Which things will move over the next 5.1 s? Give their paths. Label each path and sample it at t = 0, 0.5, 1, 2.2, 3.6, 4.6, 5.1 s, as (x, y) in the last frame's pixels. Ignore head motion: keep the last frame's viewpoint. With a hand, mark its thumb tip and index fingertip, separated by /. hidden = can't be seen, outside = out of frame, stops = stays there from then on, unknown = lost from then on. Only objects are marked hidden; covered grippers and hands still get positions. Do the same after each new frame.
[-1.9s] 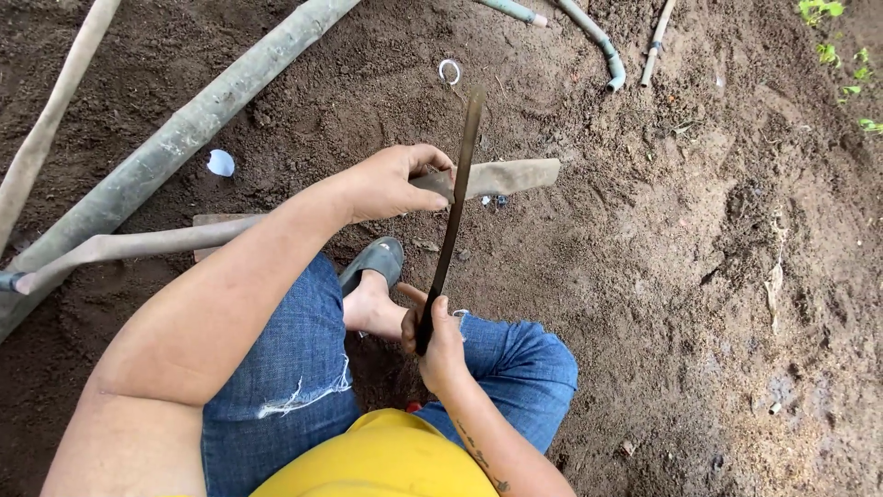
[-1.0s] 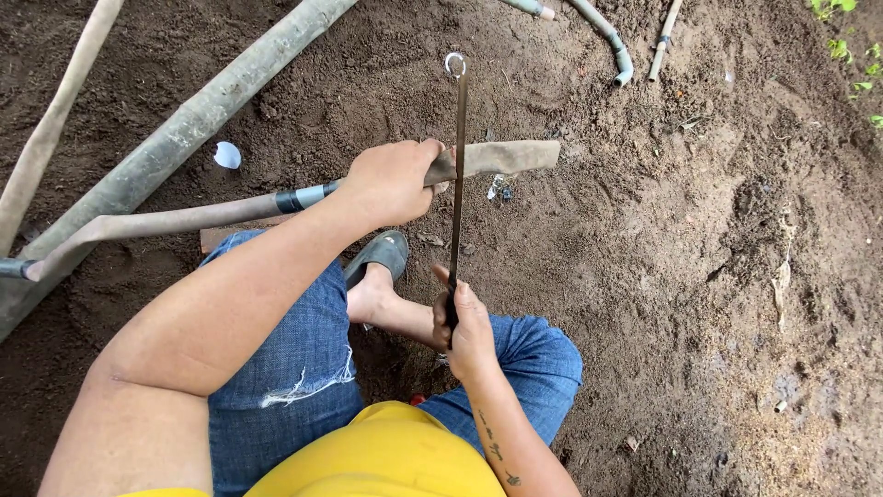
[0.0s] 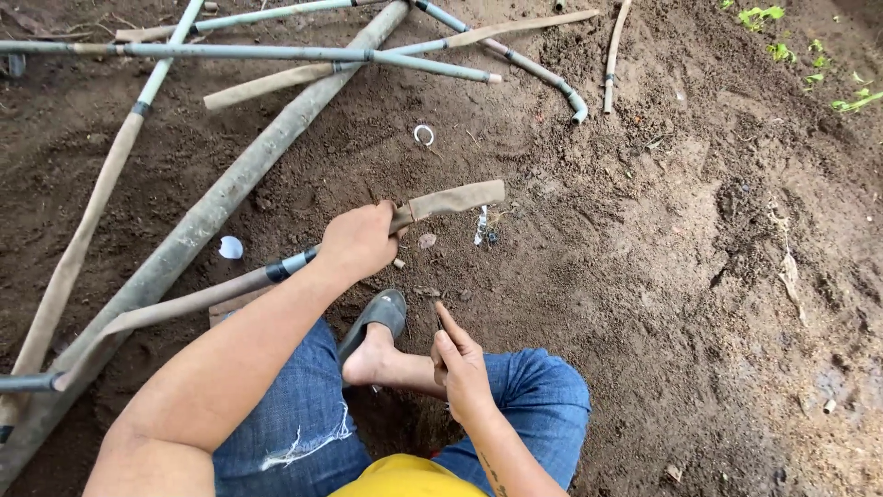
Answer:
tan flat hose with taped blue connector: (276, 272) (276, 269) (265, 264) (252, 283) (266, 269) (266, 271) (253, 265)
left hand: (397, 231)/(380, 226) (382, 229)/(379, 235) (370, 213)/(364, 224) (396, 243)/(374, 247) (374, 227)/(373, 224) (373, 228)/(373, 223) (363, 220)/(361, 212)

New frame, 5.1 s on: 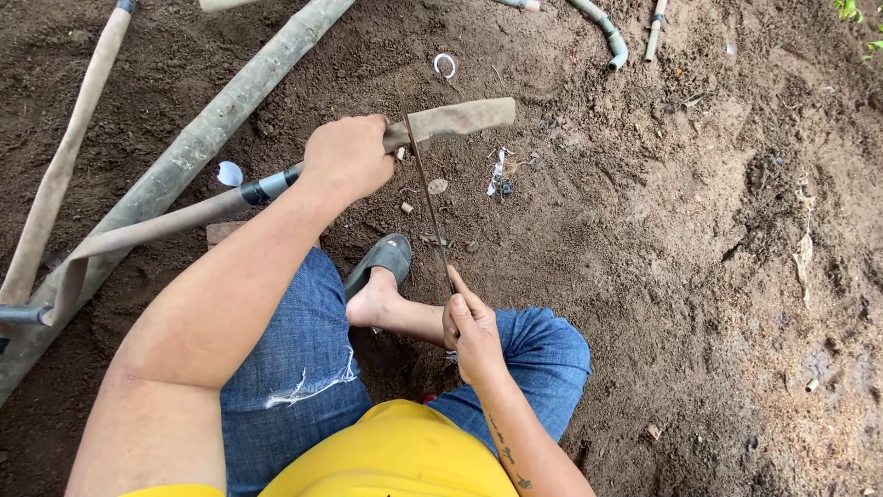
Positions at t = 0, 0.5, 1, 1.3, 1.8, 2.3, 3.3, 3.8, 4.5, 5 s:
tan flat hose with taped blue connector: (255, 193) (277, 208) (275, 209) (272, 207) (270, 201) (274, 190) (270, 180) (267, 177) (287, 205) (298, 213)
machete with black handle: (430, 204) (437, 202) (432, 201) (431, 199) (434, 205) (436, 207) (441, 183) (444, 185) (442, 186) (452, 171)
left hand: (378, 154)/(376, 146) (401, 185)/(391, 181) (399, 188)/(391, 183) (397, 187)/(390, 180) (394, 186)/(387, 183) (394, 178)/(388, 176) (393, 150)/(394, 135) (386, 134)/(385, 136) (392, 179)/(395, 180) (419, 196)/(413, 190)
right hand: (458, 295)/(451, 267) (454, 266)/(449, 238) (452, 268)/(447, 239) (450, 267)/(446, 238) (451, 269)/(446, 240) (453, 269)/(450, 240) (466, 290)/(462, 260) (465, 283)/(457, 253) (459, 272)/(455, 244) (469, 259)/(466, 230)

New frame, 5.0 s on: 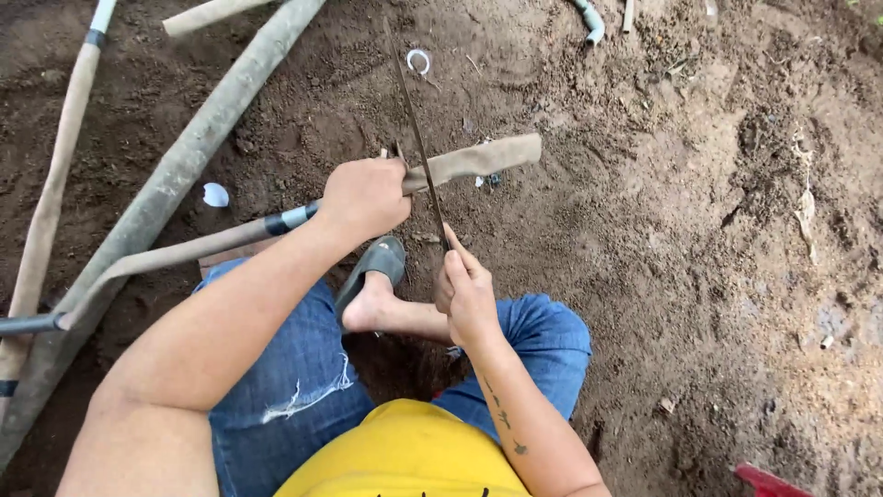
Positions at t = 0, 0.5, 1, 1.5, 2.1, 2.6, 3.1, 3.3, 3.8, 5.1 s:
tan flat hose with taped blue connector: (275, 224) (268, 220) (274, 223) (277, 226) (277, 225) (267, 211) (259, 206) (257, 213) (228, 240) (251, 216)
machete with black handle: (426, 166) (451, 165) (456, 169) (451, 168) (451, 167) (439, 166) (420, 169) (417, 165) (414, 167) (418, 183)
left hand: (396, 195)/(390, 189) (402, 183)/(389, 165) (426, 179)/(419, 140) (429, 186)/(427, 143) (422, 193)/(420, 143) (406, 166)/(401, 134) (404, 158)/(396, 161) (400, 166)/(397, 178) (398, 177)/(396, 187) (380, 154)/(369, 148)
right hand: (452, 254)/(447, 224) (465, 268)/(450, 241) (467, 268)/(452, 243) (464, 268)/(450, 243) (464, 268)/(449, 242) (458, 271)/(443, 247) (451, 275)/(435, 252) (458, 265)/(441, 243) (454, 268)/(436, 246) (457, 282)/(441, 260)

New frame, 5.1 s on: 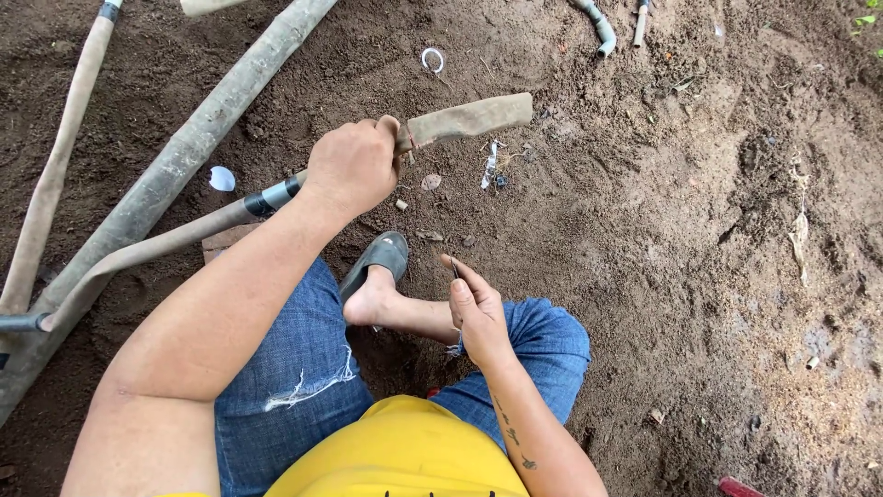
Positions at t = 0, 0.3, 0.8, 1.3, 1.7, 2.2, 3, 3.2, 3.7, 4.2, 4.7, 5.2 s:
tan flat hose with taped blue connector: (257, 204) (254, 203) (251, 202) (248, 203) (254, 209) (232, 193) (233, 194) (232, 194) (270, 212) (247, 197) (272, 216) (272, 214)
machete with black handle: (425, 179) (426, 186) (425, 194) (420, 199) (417, 192) (404, 186) (405, 188) (404, 187) (428, 178) (410, 170) (449, 167) (443, 169)
left hand: (389, 148)/(378, 142) (388, 145)/(376, 138) (383, 148)/(375, 135) (381, 151)/(371, 138) (378, 155)/(371, 144) (360, 132)/(347, 129) (365, 129)/(348, 132) (365, 128)/(346, 133) (392, 172)/(390, 166) (358, 139)/(360, 136) (397, 170)/(391, 158) (402, 168)/(395, 155)
right hand: (460, 281)/(445, 258) (458, 292)/(443, 271) (453, 300)/(439, 276) (452, 299)/(437, 274) (444, 275)/(438, 245) (434, 295)/(432, 260) (433, 295)/(432, 260) (434, 293)/(432, 259) (446, 256)/(443, 224) (437, 271)/(431, 239) (459, 269)/(456, 236) (454, 271)/(452, 239)

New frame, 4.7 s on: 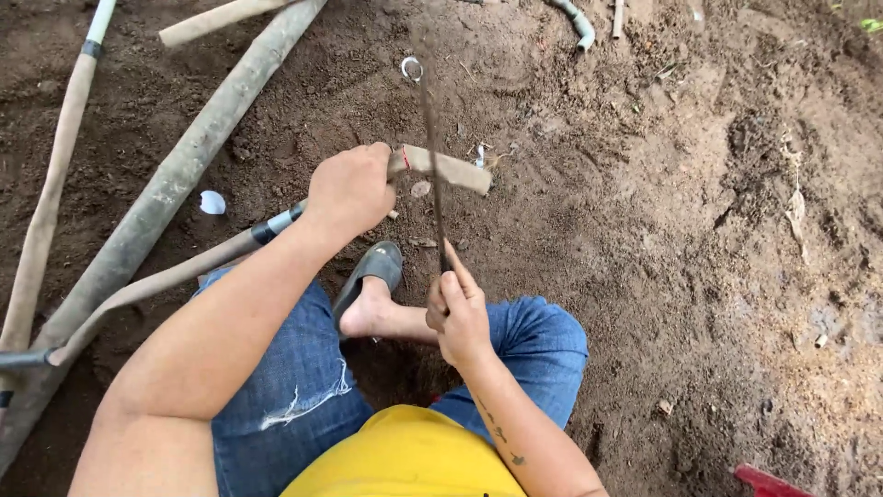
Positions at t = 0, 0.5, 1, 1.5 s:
machete with black handle: (435, 173) (428, 175) (417, 179) (413, 188)
right hand: (450, 273)/(446, 240) (446, 276)/(442, 244) (439, 277)/(435, 246) (434, 294)/(429, 262)

